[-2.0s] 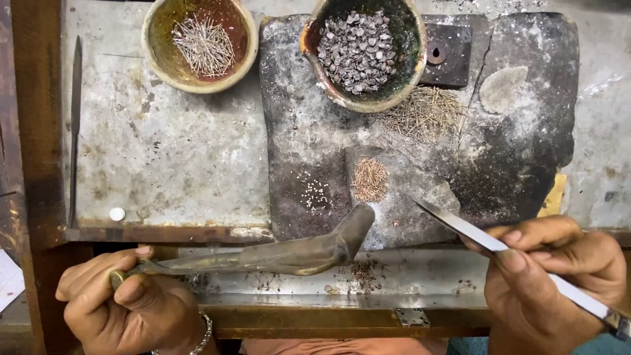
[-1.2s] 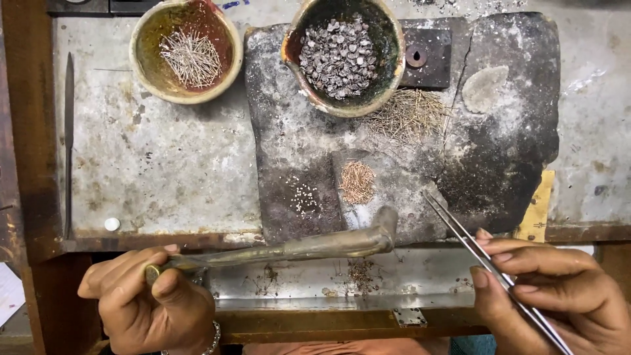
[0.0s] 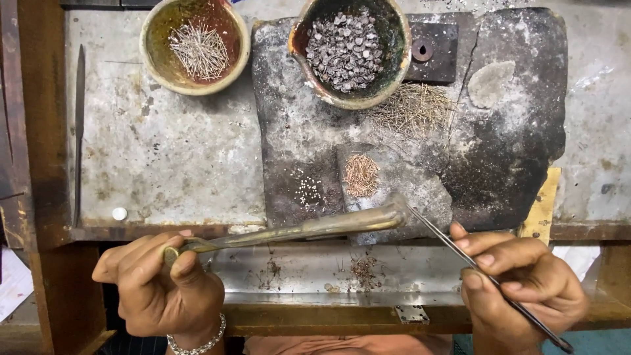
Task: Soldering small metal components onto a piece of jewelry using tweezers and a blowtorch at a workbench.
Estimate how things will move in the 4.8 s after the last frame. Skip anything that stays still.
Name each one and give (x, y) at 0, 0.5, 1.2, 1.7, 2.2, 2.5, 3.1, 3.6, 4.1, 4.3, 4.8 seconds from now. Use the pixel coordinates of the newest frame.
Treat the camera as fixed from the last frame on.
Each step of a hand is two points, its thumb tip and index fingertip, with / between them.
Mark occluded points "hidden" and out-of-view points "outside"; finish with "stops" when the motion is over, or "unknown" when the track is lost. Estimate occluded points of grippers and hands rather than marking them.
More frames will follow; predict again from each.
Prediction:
brass blowtorch: (294, 233) (292, 246) (289, 250) (290, 252) (299, 252) (301, 254) (294, 256) (296, 257) stops

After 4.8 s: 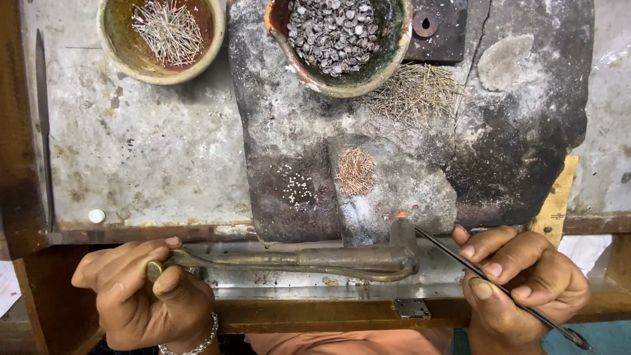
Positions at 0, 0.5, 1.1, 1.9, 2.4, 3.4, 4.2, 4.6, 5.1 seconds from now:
brass blowtorch: (290, 259) (290, 260) (270, 260) (252, 255) (249, 259) (267, 259) (300, 253) (304, 258) (302, 261)
steel tweezers: (501, 287) (502, 288) (497, 286) (498, 288) (434, 282) (511, 282) (504, 282) (503, 282) (499, 278)
left hand: (165, 277)/(161, 256) (166, 275)/(162, 255) (144, 275)/(145, 256) (115, 285)/(113, 273) (106, 288)/(109, 271) (129, 282)/(128, 261) (180, 269)/(173, 254) (185, 277)/(176, 253) (178, 279)/(172, 254)
right hand: (477, 281)/(516, 298) (479, 281)/(516, 297) (482, 284)/(519, 301) (497, 305)/(546, 308) (422, 311)/(437, 306) (496, 292)/(538, 305) (491, 283)/(528, 304) (492, 286)/(532, 305) (488, 286)/(528, 300)

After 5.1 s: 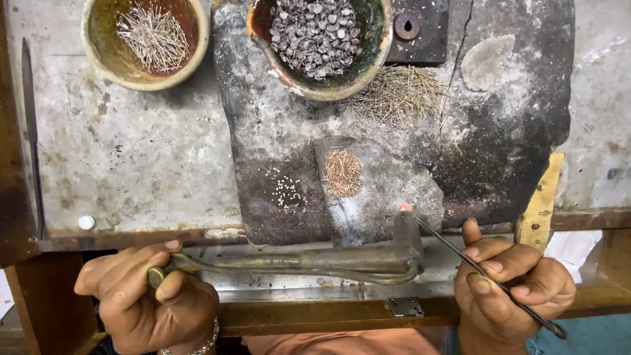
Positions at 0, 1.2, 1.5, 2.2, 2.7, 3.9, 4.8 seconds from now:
brass blowtorch: (293, 263) (293, 262) (297, 259) (296, 259) (298, 260) (278, 258) (256, 255)
steel tweezers: (489, 276) (492, 279) (493, 280) (493, 281) (494, 282) (488, 279) (523, 305)
left hand: (168, 283)/(162, 259) (168, 281)/(162, 259) (172, 278)/(167, 258) (175, 277)/(167, 256) (174, 278)/(165, 257) (151, 279)/(145, 262) (127, 277)/(121, 267)
right hand: (479, 284)/(517, 297) (482, 288)/(519, 299) (481, 286)/(519, 298) (480, 285)/(518, 299) (481, 287)/(519, 300) (483, 287)/(520, 301) (528, 321)/(570, 343)

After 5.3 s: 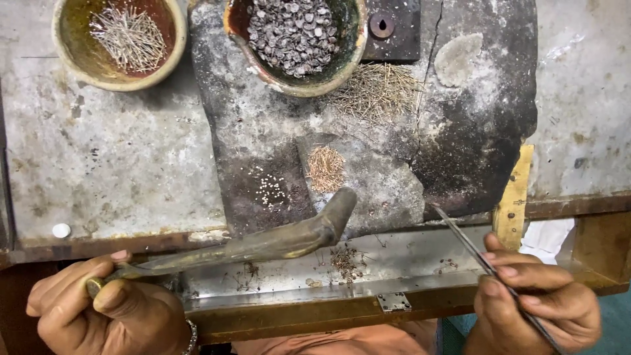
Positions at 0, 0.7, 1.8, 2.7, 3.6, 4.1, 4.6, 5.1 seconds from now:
brass blowtorch: (235, 251) (239, 251) (229, 253) (222, 251) (223, 250) (225, 250) (224, 245) (245, 255)
steel tweezers: (500, 281) (442, 279) (486, 277) (498, 193) (517, 183) (510, 143) (503, 210) (464, 254)
left hand: (97, 288)/(92, 280) (98, 288)/(95, 275) (83, 291)/(87, 277) (73, 296)/(76, 282) (76, 296)/(75, 279) (79, 296)/(76, 282) (79, 293)/(75, 281) (109, 287)/(108, 269)
right hand: (487, 288)/(523, 303) (440, 294)/(471, 296) (495, 299)/(532, 295) (459, 199)/(516, 196) (498, 187)/(548, 176) (484, 136)/(519, 144) (483, 214)/(529, 214) (451, 251)/(483, 262)

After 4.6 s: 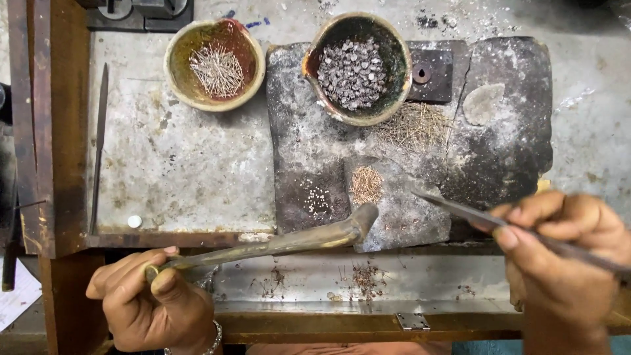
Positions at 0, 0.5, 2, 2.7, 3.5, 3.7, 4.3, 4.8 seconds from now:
brass blowtorch: (273, 246) (290, 256) (291, 267) (291, 273) (292, 272) (292, 272) (294, 267) (295, 267)
steel tweezers: (523, 235) (485, 274) (485, 275) (481, 276) stops
left hand: (163, 271)/(153, 263) (185, 269)/(179, 257) (182, 272)/(174, 262) (179, 269)/(176, 260) (181, 267)/(177, 259) stops
right hand: (504, 237)/(546, 239) (473, 270)/(503, 282) (473, 276)/(503, 280) stops

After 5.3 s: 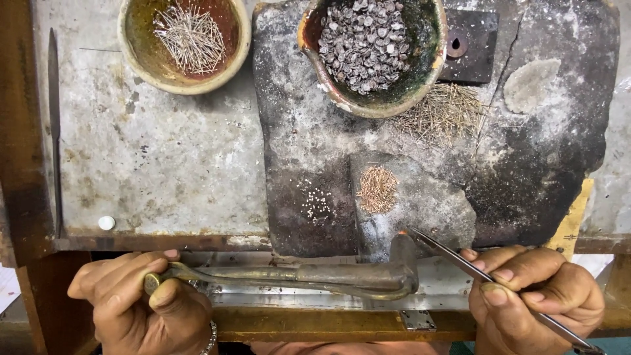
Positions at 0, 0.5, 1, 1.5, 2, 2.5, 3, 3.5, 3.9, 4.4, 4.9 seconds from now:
brass blowtorch: (290, 277) (279, 275) (264, 253) (257, 238) (254, 242) (255, 244) (256, 242) (254, 243) (258, 242) (263, 246) (261, 249)
steel tweezers: (504, 292) (505, 291) (523, 333) (459, 347) (594, 285) (601, 223) (598, 230) (587, 264) (599, 239) outside outside
left hand: (161, 281)/(158, 270) (149, 281)/(151, 267) (129, 291)/(129, 278) (122, 300)/(121, 278) (122, 304)/(123, 274) (123, 296)/(124, 274) (129, 290)/(128, 273) (128, 293)/(130, 271) (127, 288)/(129, 272) (134, 290)/(131, 276) (129, 291)/(125, 277)
right hand: (492, 294)/(531, 303) (490, 291)/(532, 302) (503, 337)/(542, 340) (427, 337)/(454, 348) (562, 278)/(630, 296) (554, 196)/(616, 217) (550, 206)/(616, 235) (532, 272)/(596, 276) (577, 226)/(627, 242) (587, 174)/(630, 189) (557, 183)/outside

